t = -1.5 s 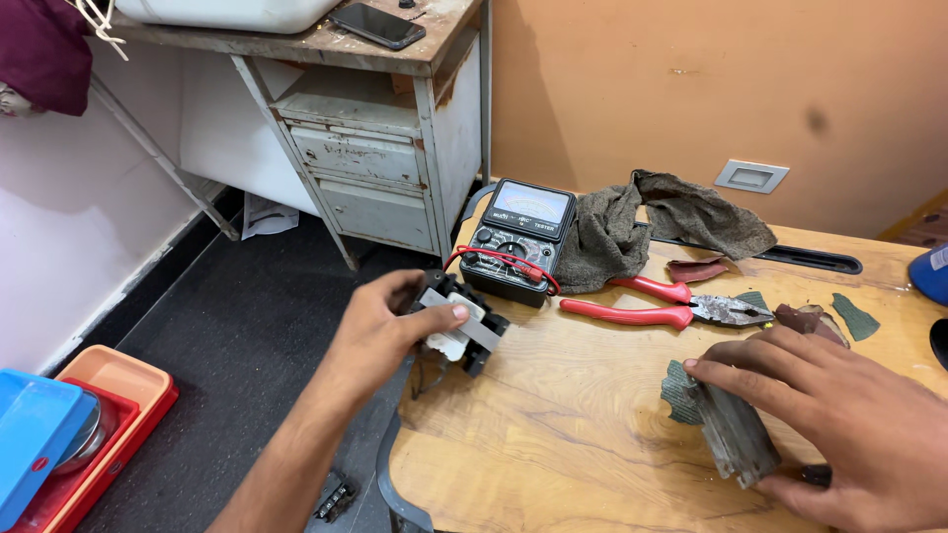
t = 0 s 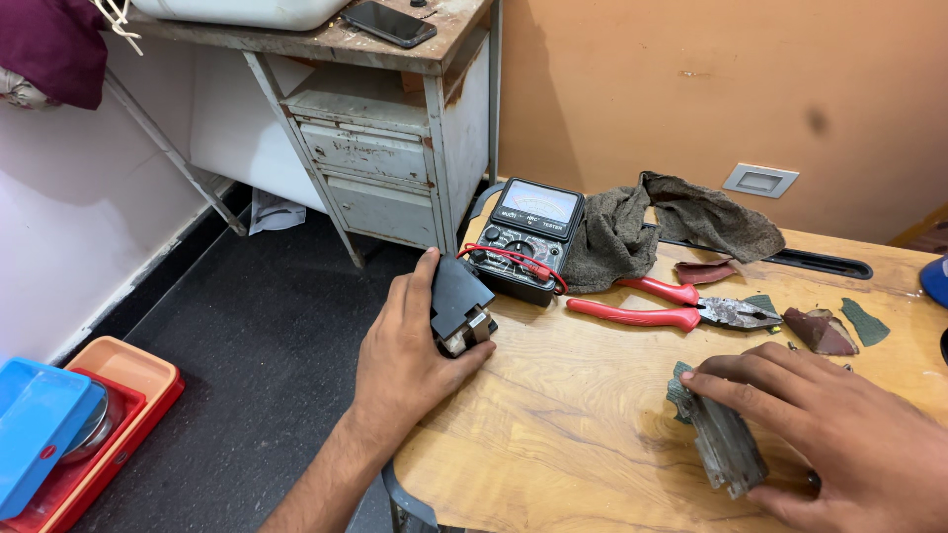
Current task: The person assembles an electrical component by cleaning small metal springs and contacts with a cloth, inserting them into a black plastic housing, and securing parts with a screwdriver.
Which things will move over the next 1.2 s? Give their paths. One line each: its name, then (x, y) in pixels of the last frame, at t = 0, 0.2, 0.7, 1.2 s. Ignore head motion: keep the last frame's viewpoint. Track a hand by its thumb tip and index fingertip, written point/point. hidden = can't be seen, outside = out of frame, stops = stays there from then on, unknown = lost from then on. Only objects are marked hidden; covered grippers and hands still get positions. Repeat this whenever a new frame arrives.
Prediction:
gray ribbed block: (726, 440) (724, 440) (718, 443) (704, 446)
right hand: (762, 495)/(694, 374) (761, 495)/(691, 376) (752, 497)/(686, 379) (740, 501)/(675, 384)

